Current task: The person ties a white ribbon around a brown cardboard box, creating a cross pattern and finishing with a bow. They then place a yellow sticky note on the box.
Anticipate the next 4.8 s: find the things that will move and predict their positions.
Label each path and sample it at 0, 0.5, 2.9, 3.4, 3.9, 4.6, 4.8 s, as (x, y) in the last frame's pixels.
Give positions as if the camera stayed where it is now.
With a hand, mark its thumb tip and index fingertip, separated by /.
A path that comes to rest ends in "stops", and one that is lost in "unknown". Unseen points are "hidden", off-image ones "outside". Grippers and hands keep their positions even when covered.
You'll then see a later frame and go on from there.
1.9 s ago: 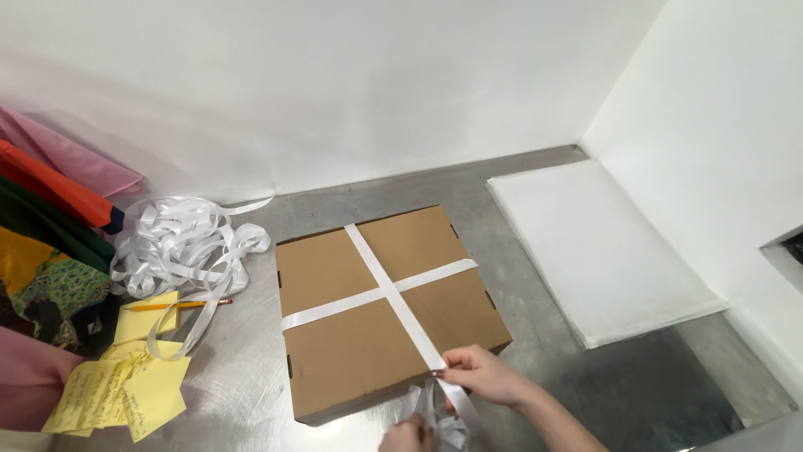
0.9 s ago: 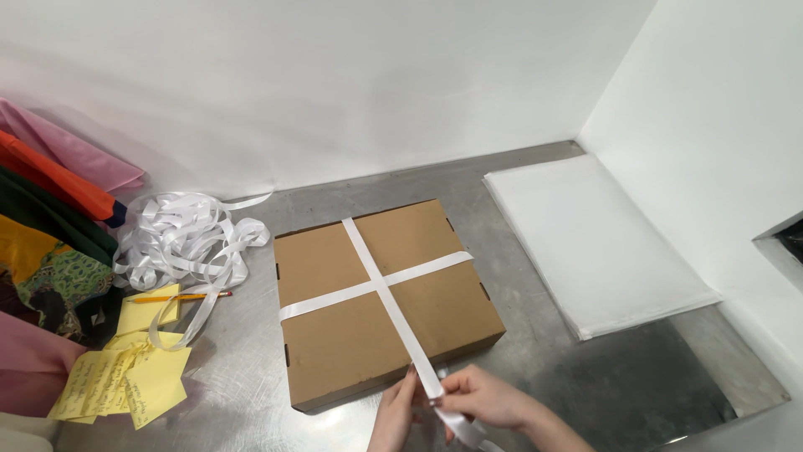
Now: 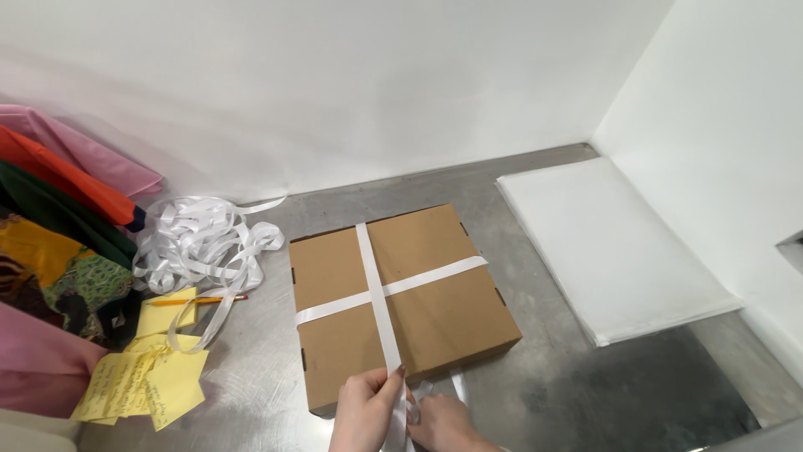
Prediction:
white satin ribbon: (379, 301) (372, 300) (390, 292) (392, 289) (394, 285) (382, 284) (374, 278)
left hand: (401, 369)/(406, 406) (386, 363)/(389, 402) unknown
right hand: (407, 419)/(425, 429) (417, 433)/(425, 432) (429, 263)/(435, 277) (416, 265)/(440, 272) (386, 257)/(386, 266) (373, 247)/(375, 257) (370, 222)/(373, 238)

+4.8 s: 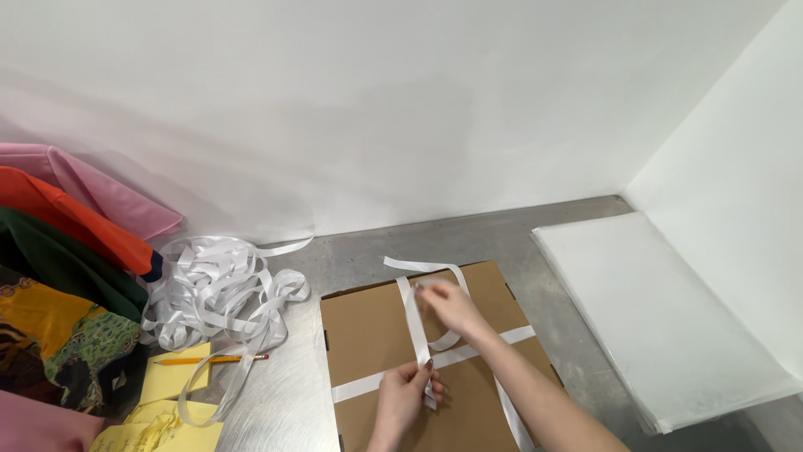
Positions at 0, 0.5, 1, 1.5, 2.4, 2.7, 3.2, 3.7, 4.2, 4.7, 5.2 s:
left hand: (430, 361)/(438, 381) (429, 365)/(440, 374) (426, 375)/(440, 378) (433, 381)/(444, 393) (411, 372)/(395, 358) (414, 368)/(401, 365) (414, 364)/(412, 370) (413, 357)/(409, 364) (413, 351)/(409, 358) (411, 349)/(409, 353) (412, 349)/(410, 352)
right hand: (419, 287)/(421, 304) (412, 328)/(429, 339) (425, 314)/(439, 327) (422, 307)/(433, 324) (423, 325)/(426, 330) (419, 326)/(422, 332) (413, 338)/(417, 343) (441, 340)/(436, 338) (432, 379)/(428, 354) (426, 370)/(424, 353) (421, 361)/(426, 366)

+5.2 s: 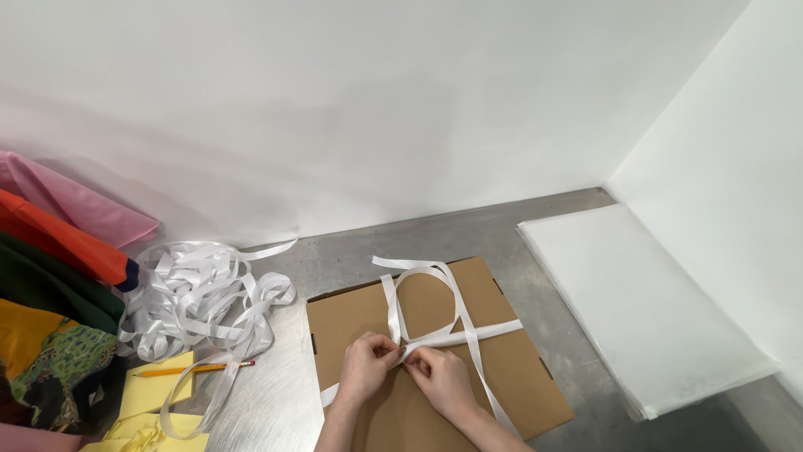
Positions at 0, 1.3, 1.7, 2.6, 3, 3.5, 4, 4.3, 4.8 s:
white satin ribbon: (412, 345) (419, 349) (413, 349) (427, 354) (449, 347) (447, 350) (448, 351) (447, 352) (439, 353)
left hand: (399, 353)/(398, 356) (396, 348)/(394, 357) (395, 348)/(394, 356) (414, 356)/(405, 342) (435, 364)/(424, 331) stops
right hand: (409, 364)/(415, 369) (442, 432)/(442, 442) outside (465, 388)/(481, 391) (480, 436)/(479, 442) (454, 353)/(469, 362) (458, 370)/(466, 380) (448, 369)/(458, 365) (477, 449)/(486, 449)

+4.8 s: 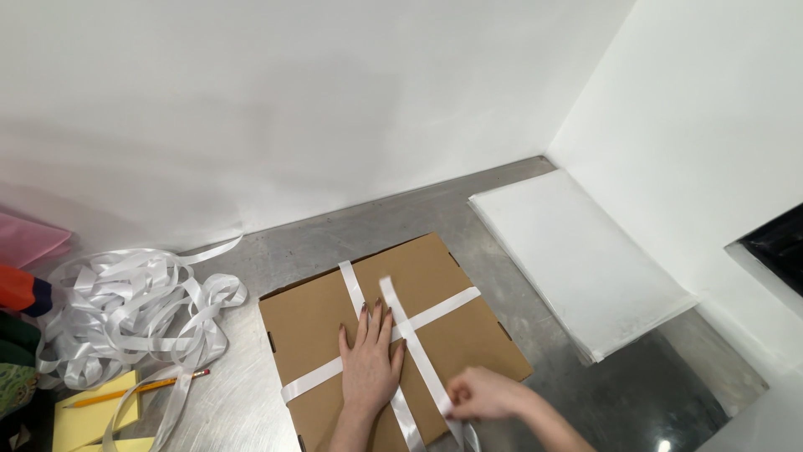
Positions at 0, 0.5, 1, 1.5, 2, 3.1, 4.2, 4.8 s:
white satin ribbon: (405, 328) (405, 327) (400, 333) (399, 332) (396, 325) (394, 326) (386, 327) (398, 320)
left hand: (401, 341)/(388, 311) (401, 341)/(390, 312) (403, 346)/(378, 329) (399, 341)/(382, 340) (389, 324)/(383, 336) (385, 324)/(378, 336) stops
right hand: (450, 412)/(458, 410) (411, 352)/(422, 357) (433, 388)/(452, 394) (440, 396)/(458, 401) (402, 389)/(400, 349) (404, 353)/(404, 352) (335, 205)/(337, 209) (326, 208)/(328, 211)

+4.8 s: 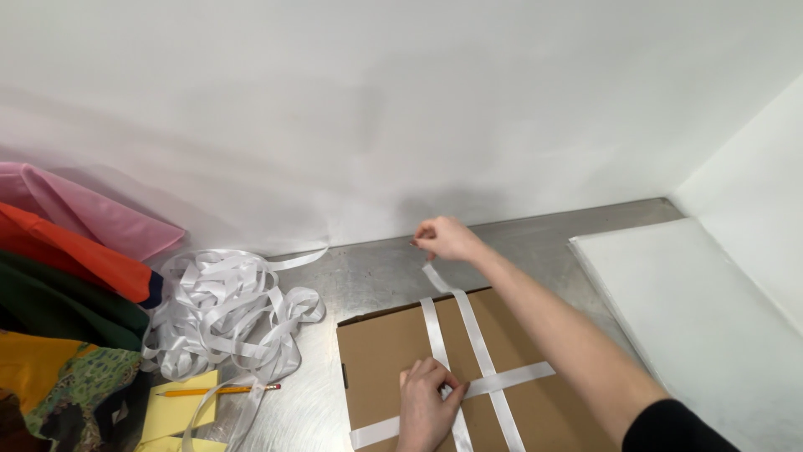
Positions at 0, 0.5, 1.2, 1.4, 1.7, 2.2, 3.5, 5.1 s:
white satin ribbon: (483, 384) (485, 392) (468, 398) (466, 399) (468, 400) (472, 402) (472, 405) (461, 386)
left hand: (466, 385)/(454, 393) (465, 387)/(457, 391) outside outside outside outside outside unknown
right hand: (417, 240)/(417, 243) (463, 326)/(475, 324) (460, 328)/(458, 333) (457, 329)/(458, 329) (459, 334)/(457, 323) (455, 341)/(452, 330) (454, 315)/(446, 298) (412, 284)/(407, 264)

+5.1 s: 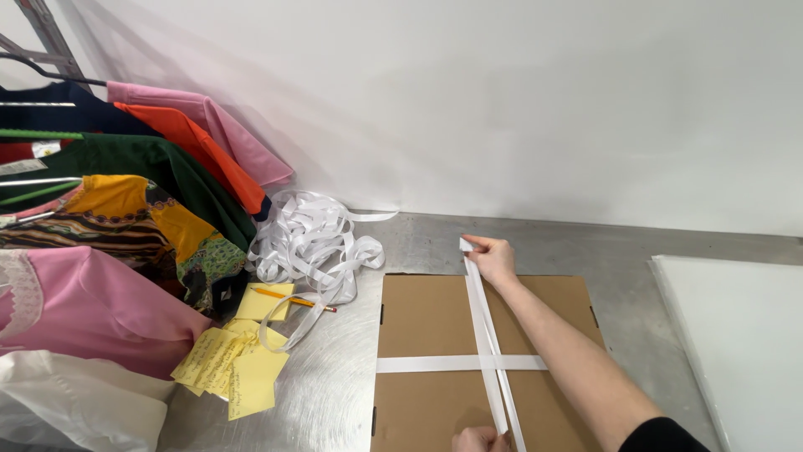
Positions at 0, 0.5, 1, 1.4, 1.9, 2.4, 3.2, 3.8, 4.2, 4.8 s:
white satin ribbon: (491, 360) (491, 363) (492, 371) (498, 376) (495, 374) (493, 374) (495, 381) (496, 381) (486, 378) (476, 372)
right hand: (466, 257)/(466, 238) (451, 278)/(437, 252) outside outside outside outside outside (486, 350)/(464, 356) (438, 305)/(466, 333) (500, 397)/(474, 385)

